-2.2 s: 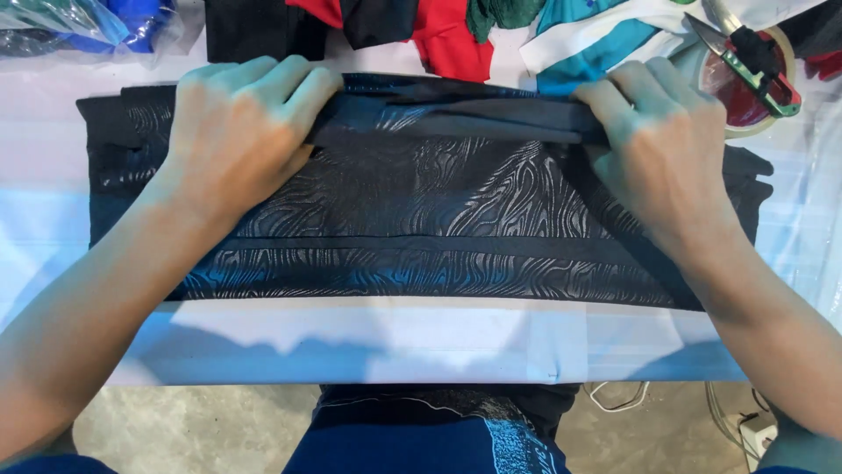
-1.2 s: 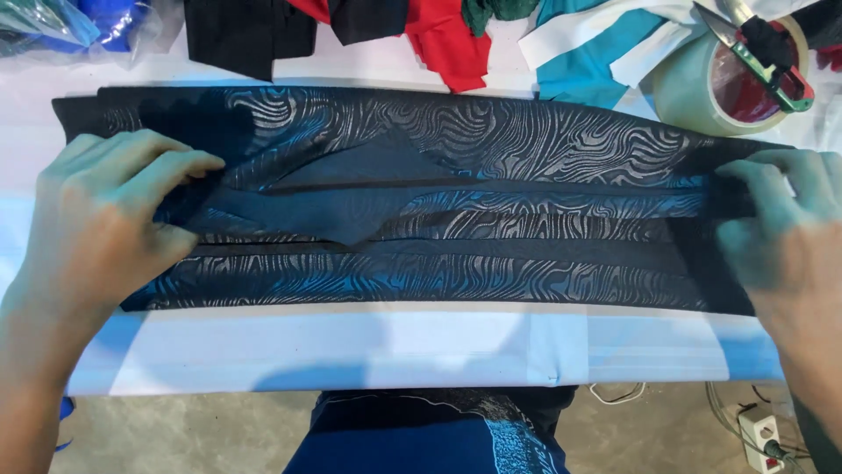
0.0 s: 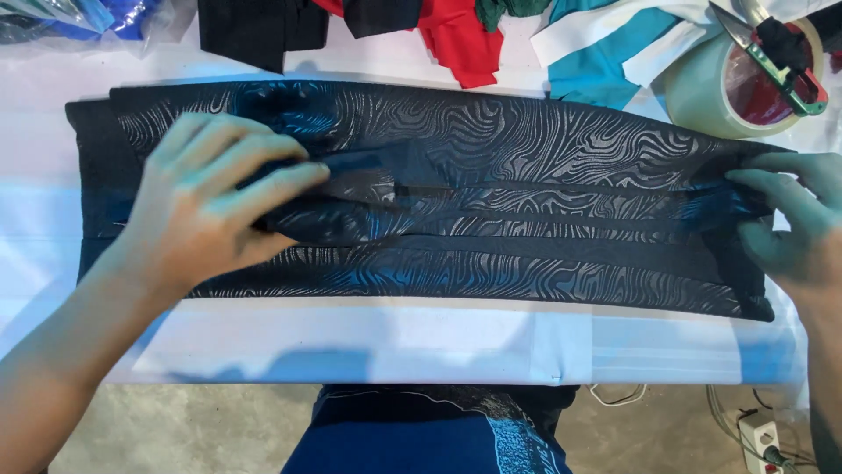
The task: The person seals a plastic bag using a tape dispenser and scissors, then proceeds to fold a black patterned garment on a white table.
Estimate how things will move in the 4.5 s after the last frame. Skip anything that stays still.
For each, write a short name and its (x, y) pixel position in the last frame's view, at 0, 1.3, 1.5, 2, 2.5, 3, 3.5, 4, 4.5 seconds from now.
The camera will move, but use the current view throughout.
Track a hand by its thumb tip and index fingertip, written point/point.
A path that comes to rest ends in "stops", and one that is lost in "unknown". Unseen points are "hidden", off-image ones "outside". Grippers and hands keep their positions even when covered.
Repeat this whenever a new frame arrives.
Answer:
black patterned garment: (428, 198) (426, 198) (425, 194) (420, 192) (410, 185) (404, 190) (401, 189) (404, 191) (407, 192)
left hand: (315, 231)/(319, 170) (319, 230)/(316, 213) (319, 243)/(321, 222) (238, 179)/(232, 143) (136, 122)/(121, 103) (78, 94)/(54, 86) (134, 156)/(99, 139) (113, 150)/(69, 108) (86, 134)/(60, 119)
right hand: (759, 216)/(735, 171) (723, 255)/(749, 249) (720, 250)/(749, 250) (620, 259)/(656, 257) (577, 258)/(614, 258) (578, 255)/(613, 258) (575, 257)/(609, 261) (581, 254)/(618, 262) (582, 254)/(620, 262)

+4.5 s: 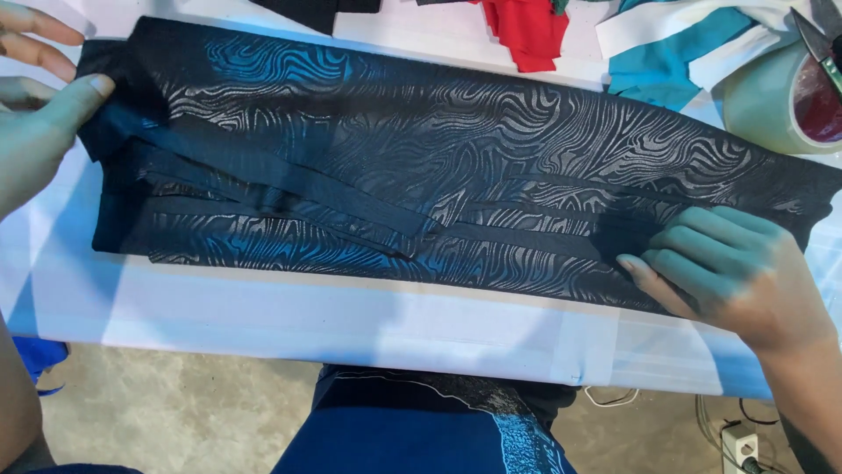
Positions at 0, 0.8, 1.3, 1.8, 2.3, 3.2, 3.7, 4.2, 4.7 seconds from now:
black patterned garment: (445, 176) (440, 172) (433, 168) (456, 188) (464, 189) (471, 185) (468, 184) (441, 185) (435, 191)
left hand: (104, 80)/(78, 60) (200, 109)/(194, 88) (169, 105)/(165, 97) (246, 73)/(261, 10) (223, 79)/(216, 49) (206, 70)/(200, 39) (170, 41)/(153, 21) (114, 97)/(75, 127) (191, 163)/(99, 172)
right hand: (622, 258)/(660, 270) (461, 210)/(449, 202) (429, 245)/(455, 233) (713, 172)/(700, 142) (709, 203)/(737, 178) (787, 177)/(817, 168) (787, 158)/(817, 138) (794, 189)/(830, 195) (274, 67)/(288, 77)

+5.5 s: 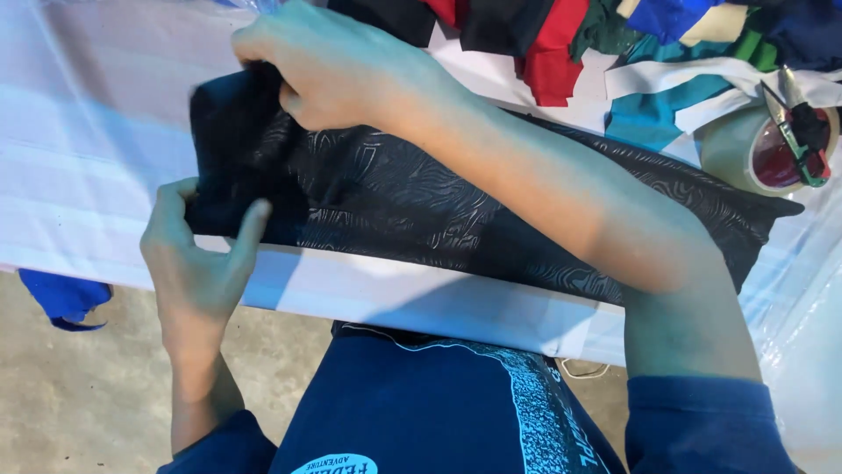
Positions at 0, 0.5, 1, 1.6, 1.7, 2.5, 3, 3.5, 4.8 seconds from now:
black patterned garment: (454, 198) (449, 205) (482, 213) (476, 221) (475, 220) (448, 218) (473, 234) (478, 240) (464, 231)
left hand: (254, 205)/(211, 192) (245, 232)/(204, 207) (318, 249)/(315, 246) (309, 227)/(285, 199) (313, 221)/(281, 182) (243, 234)/(214, 210) (353, 245)/(333, 240) (365, 248)/(347, 192) (313, 241)/(277, 237)
right hand: (301, 83)/(285, 84) (295, 102)/(285, 81) (384, 83)/(340, 96) (364, 97)/(355, 99) (357, 101)/(357, 112) (259, 82)/(251, 106) (342, 94)/(334, 117) (322, 150)/(293, 132) (322, 105)/(308, 122)

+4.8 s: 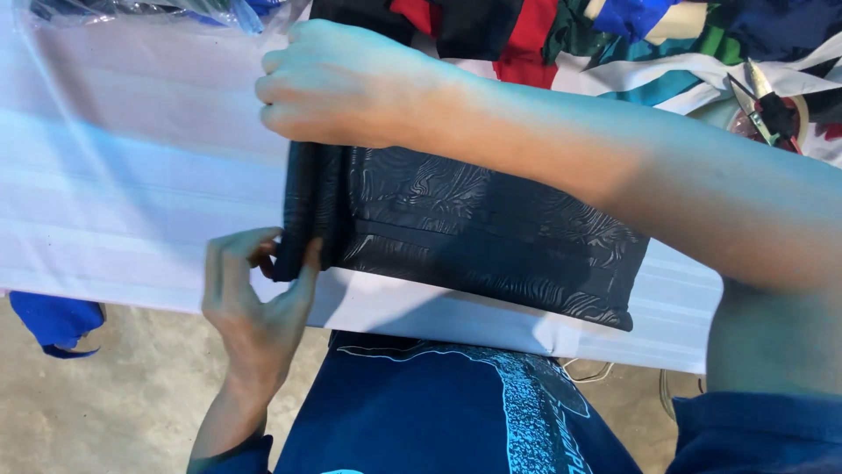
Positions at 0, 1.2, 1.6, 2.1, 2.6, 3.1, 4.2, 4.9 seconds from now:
black patterned garment: (460, 221) (494, 222) (492, 223) (477, 217) (491, 244) (486, 220) (478, 230) (427, 223)
left hand: (310, 237)/(274, 232) (403, 280)/(410, 242) (371, 243)/(342, 225) (373, 259)/(355, 236) (448, 297)/(453, 245) (401, 252)/(378, 210) (435, 281)/(442, 241) (332, 247)/(307, 196)
right hand: (314, 104)/(302, 121) (362, 152)/(320, 109) (397, 114)/(377, 112) (388, 118)/(356, 117) (375, 229)/(346, 188) (421, 147)/(358, 114) (450, 199)/(460, 139) (471, 255)/(485, 203)

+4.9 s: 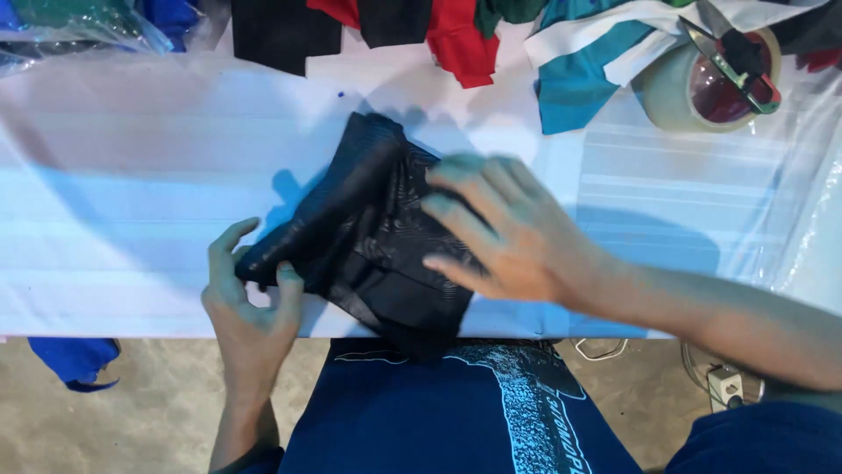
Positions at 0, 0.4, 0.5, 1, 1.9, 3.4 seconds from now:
black patterned garment: (375, 230) (375, 222) (377, 219) (405, 193) (403, 187) (351, 180)
left hand: (286, 266)/(254, 218) (275, 218)/(245, 197) (287, 214)/(259, 191) (362, 249)/(341, 225) (372, 275)/(371, 255) (332, 244)/(326, 232)
right hand: (422, 258)/(427, 203) (462, 205)/(479, 176) (471, 205)/(480, 190) (470, 264)/(494, 230) (499, 254)/(494, 244) (506, 243)/(520, 232)

